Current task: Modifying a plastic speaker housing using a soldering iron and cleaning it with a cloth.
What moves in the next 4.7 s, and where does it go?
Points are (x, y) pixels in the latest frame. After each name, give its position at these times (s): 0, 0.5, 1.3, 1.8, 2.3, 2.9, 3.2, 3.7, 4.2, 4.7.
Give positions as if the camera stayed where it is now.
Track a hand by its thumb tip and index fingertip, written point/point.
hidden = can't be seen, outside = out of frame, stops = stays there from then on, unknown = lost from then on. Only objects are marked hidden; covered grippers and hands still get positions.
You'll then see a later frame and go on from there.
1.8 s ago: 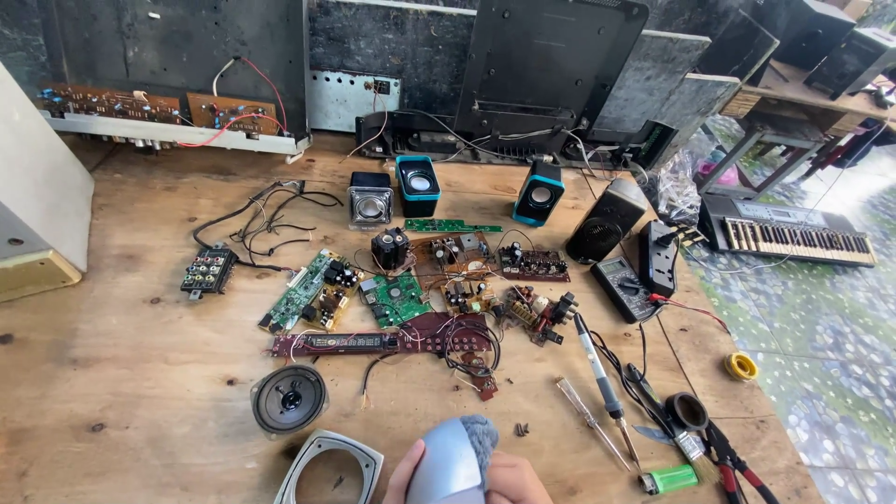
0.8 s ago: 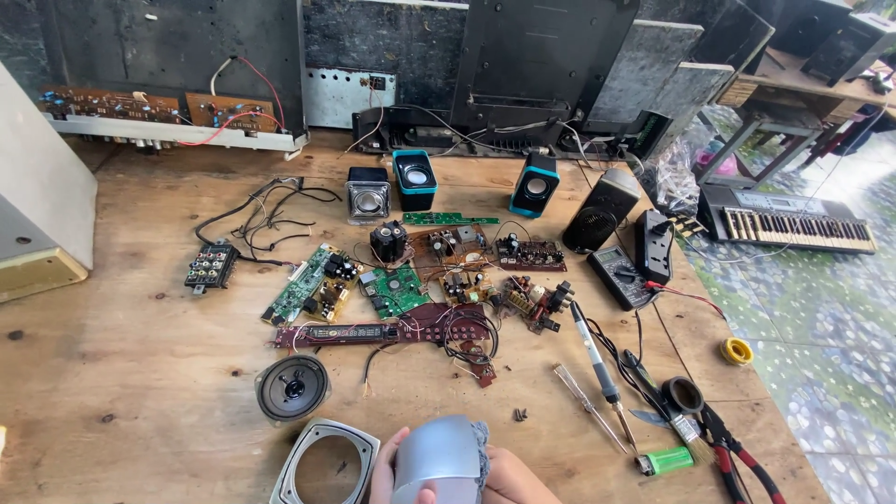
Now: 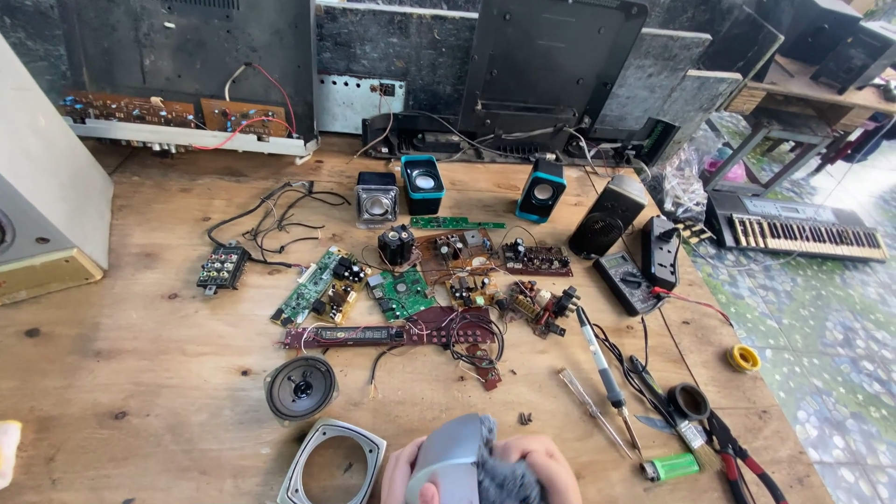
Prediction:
silver plastic speaker housing: (448, 463) (459, 463) (457, 471) (454, 475) (417, 481) (426, 483) (417, 481) (422, 470) (424, 472) (440, 475)
gray cloth: (507, 473) (523, 457) (507, 494) (503, 489) (470, 491) outside (483, 485) (497, 468) (474, 493) (516, 482)
left hand: (427, 476)/(432, 443) (435, 475)/(434, 438) (432, 481)/(433, 441) (453, 491)/(433, 447) (387, 489)/(402, 447) (401, 495)/(409, 456) (385, 483)/(399, 449) (381, 484)/(399, 445) (390, 482)/(405, 448) (436, 490)/(417, 449)
right hand: (516, 476)/(519, 454) (554, 439)/(524, 434) outside/(465, 491) (467, 500)/(475, 491) outside/(484, 475) outside (493, 498)/(482, 470) (510, 484)/(503, 442) outside/(442, 474) outside/(440, 494)

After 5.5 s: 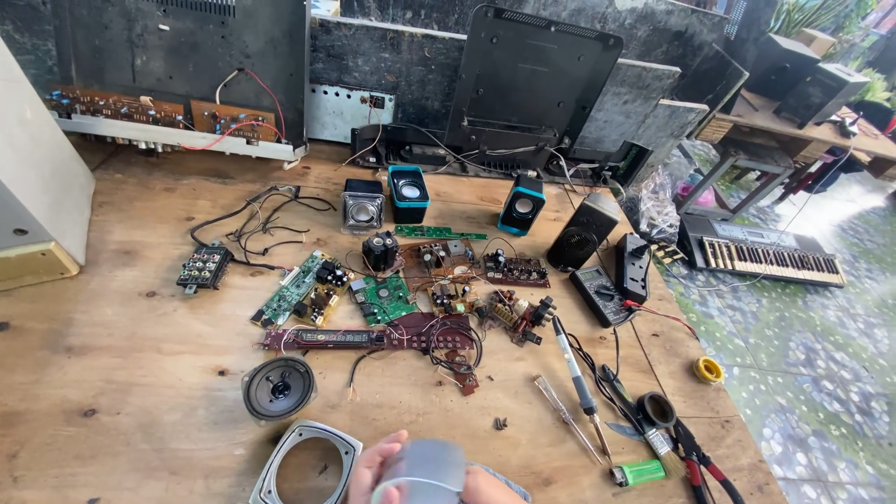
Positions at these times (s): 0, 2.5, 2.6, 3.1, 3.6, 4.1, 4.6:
silver plastic speaker housing: (423, 476) (451, 493) (442, 488) (443, 488) (445, 490) (439, 487) (453, 487)
gray cloth: (508, 484) hidden hidden hidden hidden (461, 443) hidden
left hand: (395, 484)/(399, 453) (428, 496)/(450, 460) (433, 500)/(439, 455) outside/(434, 444) outside/(426, 454) (426, 497)/(409, 451) (428, 503)/(429, 452)

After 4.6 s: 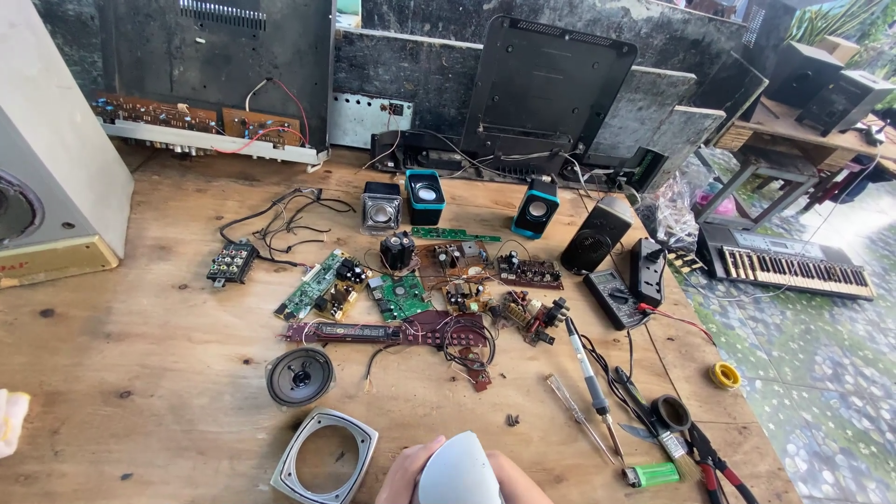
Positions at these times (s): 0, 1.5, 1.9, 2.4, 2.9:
silver plastic speaker housing: (458, 473) (420, 450) (411, 469) (381, 475) (429, 497)
gray cloth: hidden hidden (480, 502) (487, 480) (486, 459)
left hand: (434, 487)/(436, 439) (387, 437)/(408, 410) (353, 436)/(415, 405) (335, 436)/(403, 406) outside/(395, 452)

